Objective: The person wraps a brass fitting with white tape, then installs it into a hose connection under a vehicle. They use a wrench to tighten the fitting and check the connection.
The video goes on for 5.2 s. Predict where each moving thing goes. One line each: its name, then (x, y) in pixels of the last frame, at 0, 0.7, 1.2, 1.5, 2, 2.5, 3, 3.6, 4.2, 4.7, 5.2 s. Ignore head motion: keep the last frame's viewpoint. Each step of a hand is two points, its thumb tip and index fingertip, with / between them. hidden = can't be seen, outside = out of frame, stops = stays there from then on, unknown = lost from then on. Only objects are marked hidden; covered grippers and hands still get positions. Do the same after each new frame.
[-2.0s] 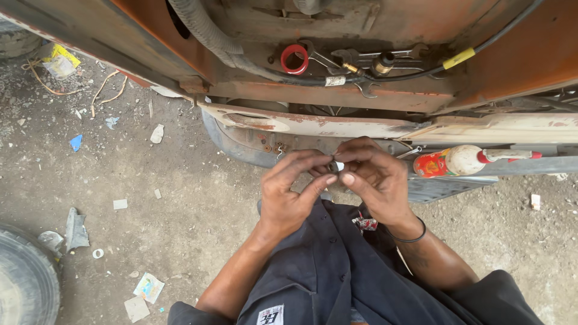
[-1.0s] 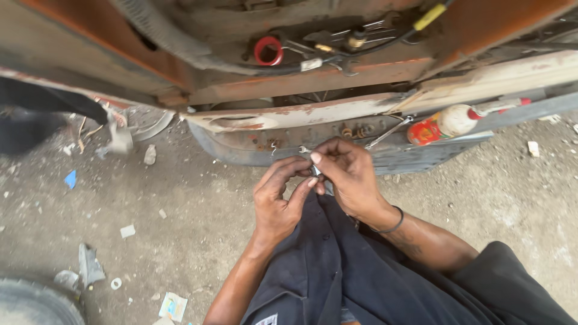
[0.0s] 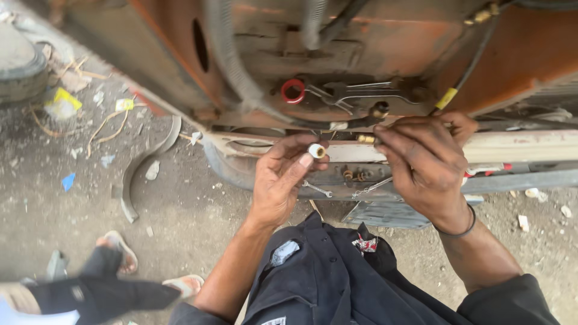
white-taped threaded fitting: (316, 151) (343, 146) (356, 156) (365, 165) (372, 165) (364, 176) (377, 151) (363, 147) (365, 155) (370, 159) (371, 155)
thin hose with yellow label: (446, 98) (461, 106) (462, 112) (464, 114) (457, 110) (433, 119) (459, 112) (445, 110) (450, 113) (457, 112) (461, 115)
left hand: (306, 159)/(312, 139) (341, 161)/(343, 143) (353, 167)/(351, 144) (367, 174)/(367, 155) (375, 176)/(377, 152) (365, 184)/(366, 162) (294, 143)/(293, 132) (270, 109)/(267, 105) (348, 155)/(351, 143) (351, 167)/(356, 153) (353, 161)/(365, 153)
right hand: (378, 147)/(380, 135) (377, 161)/(380, 142) (378, 164)/(387, 155) (380, 167)/(389, 161) (380, 170)/(393, 158) (373, 169)/(380, 168) (386, 153)/(391, 155) (375, 152)/(379, 147) (375, 161)/(383, 153) (381, 166)/(390, 159) (384, 163)/(388, 159)

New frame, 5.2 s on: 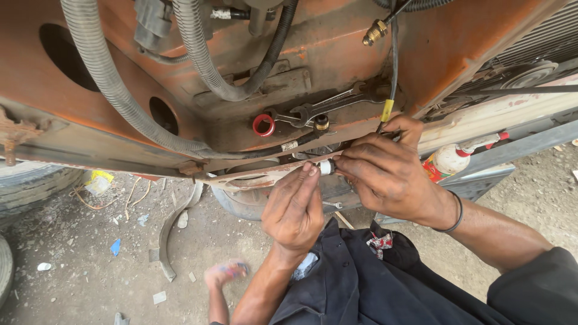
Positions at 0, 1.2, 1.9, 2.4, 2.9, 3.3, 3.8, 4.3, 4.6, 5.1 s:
white-taped threaded fitting: (325, 167) (329, 153) (330, 48) (288, 20) (330, 83) (369, 114) (383, 31) (395, 41) (404, 26) outside
thin hose with yellow label: (387, 110) (393, 98) (375, 54) (337, 40) (387, 79) (444, 28) outside outside outside outside
thin black hose with brass connector: (379, 27) (379, 27) (379, 27) (379, 27) (379, 27) outside (366, 38) (354, 47) (364, 50) (376, 48)
gray and black corrugated hose: (233, 94) (233, 94) (233, 94) (233, 94) (247, 100) (237, 101) stops
left hand: (311, 177)/(314, 168) (319, 161)/(317, 148) (322, 110)/(317, 88) (333, 82)/(330, 55) (336, 62)/(336, 36) (357, 4)/outside (358, 14)/outside (338, 10)/(352, 15) (384, 19)/outside outside
right hand: (342, 170)/(341, 166) (342, 155)/(345, 144) (344, 53)/(339, 52) (301, 29)/(300, 26) (347, 88)/(345, 81) (430, 64)/(389, 62) outside/(426, 18) outside/(443, 5) outside (431, 13)/(428, 10)

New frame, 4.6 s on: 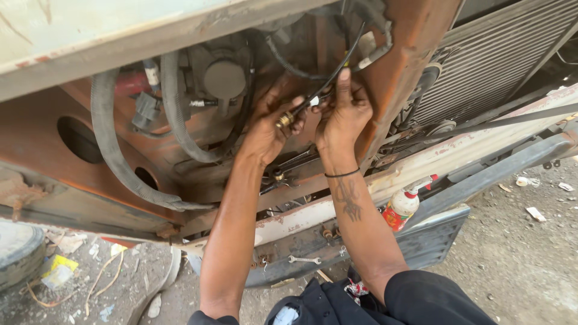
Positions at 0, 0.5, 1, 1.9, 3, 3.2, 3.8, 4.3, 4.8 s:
white-taped threaded fitting: (314, 101) (293, 73) (283, 92) hidden hidden hidden hidden hidden hidden
thin hose with yellow label: (346, 61) (335, 64) (322, 67) hidden hidden hidden hidden (260, 58) (254, 55)
gray and black corrugated hose: (210, 157) (210, 157) (210, 157) (210, 157) (204, 176) (204, 176) (206, 179) stops
left hand: (297, 99)/(290, 76) (291, 75)/(289, 81) (274, 93)/(274, 91) (236, 190)/(208, 170) (287, 141)/(245, 111) (285, 141)/(240, 113) (290, 143)/(243, 113) stops
right hand: (347, 72)/(338, 80) (331, 92)/(331, 90) (291, 96)/(290, 89) (227, 102)/(225, 96) (231, 88)/(230, 83) (231, 85)/(230, 80) (228, 79)/(228, 73) (233, 83)/(230, 75) (225, 85)/(222, 75)

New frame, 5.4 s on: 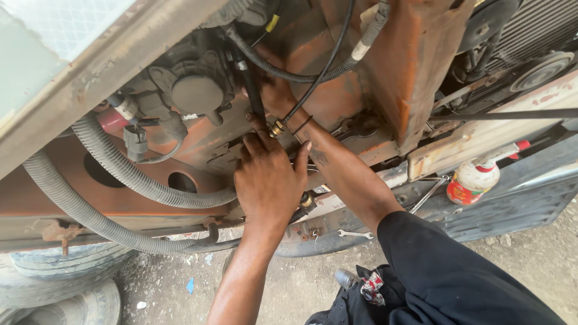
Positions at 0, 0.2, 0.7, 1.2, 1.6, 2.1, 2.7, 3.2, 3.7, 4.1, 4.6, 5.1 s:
thin hose with yellow label: (272, 23) (275, 23) (275, 24) (281, 23) (285, 22) (285, 29) (288, 28) hidden hidden hidden (290, 29) (282, 25)
right hand: (243, 71)/(238, 62) (240, 71)/(237, 60) (246, 73)/(243, 67) (250, 71)/(246, 71) (257, 69)/(254, 72) (251, 79)/(251, 79) (253, 79)/(254, 61) (257, 80)/(254, 68) (257, 76)/(254, 79) (257, 76)/(254, 61) (261, 71)/(255, 56) (248, 72)/(238, 57)

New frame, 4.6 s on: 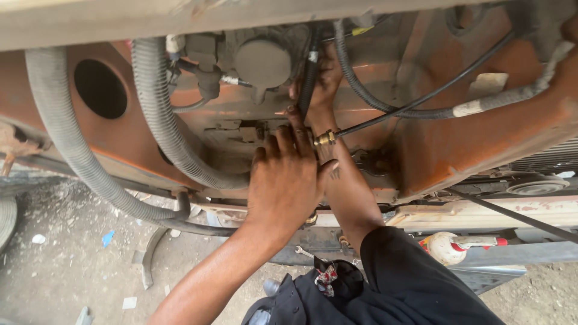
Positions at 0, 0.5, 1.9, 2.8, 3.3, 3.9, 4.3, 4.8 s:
gray and black corrugated hose: (230, 181) (231, 176) (231, 176) (221, 183) (222, 161) (220, 155) (219, 152) (221, 140)
slim silver wrench: hidden hidden hidden hidden (314, 174) (311, 167) (309, 163) (302, 169)
left hand: (336, 162)/(285, 108) (332, 160)/(284, 105) (331, 159)/(284, 103) (333, 153)/(285, 103) (290, 142)/(288, 98) (311, 154)/(286, 104) (307, 149)/(287, 113) (312, 144)/(288, 124)
right hand: (312, 57)/(313, 38) (302, 52)/(301, 31) (304, 53)/(301, 37) (308, 60)/(301, 53) (323, 162)/(325, 154) (327, 160)/(323, 153) (316, 171)/(317, 161) (309, 183)/(307, 169)

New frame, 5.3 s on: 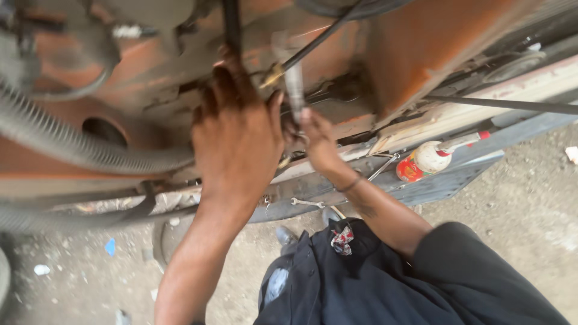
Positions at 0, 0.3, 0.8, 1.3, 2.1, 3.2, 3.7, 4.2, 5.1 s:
gray and black corrugated hose: (167, 160) (179, 173) (182, 165) (183, 163) (181, 160) (246, 173) (233, 179) (223, 175) (221, 174)
slim silver wrench: (294, 81) (273, 64) (228, 25) (227, 22) (226, 17) (227, 28) (227, 36) (224, 29) (223, 8)
left hand: (278, 92)/(219, 49) (305, 94)/(231, 49) (301, 101)/(225, 55) (303, 105)/(228, 58) (302, 101)/(231, 51) (348, 205)/(302, 139) (338, 200)/(300, 132) (326, 201)/(270, 129) (321, 199)/(264, 125)
right hand: (302, 109)/(285, 106) (249, 103)/(240, 99) (232, 104)/(230, 84) (244, 43)/(253, 2) (237, 99)/(234, 80) (230, 59)/(224, 24) (232, 63)/(229, 34) (233, 65)/(229, 46) (229, 43)/(227, 33)

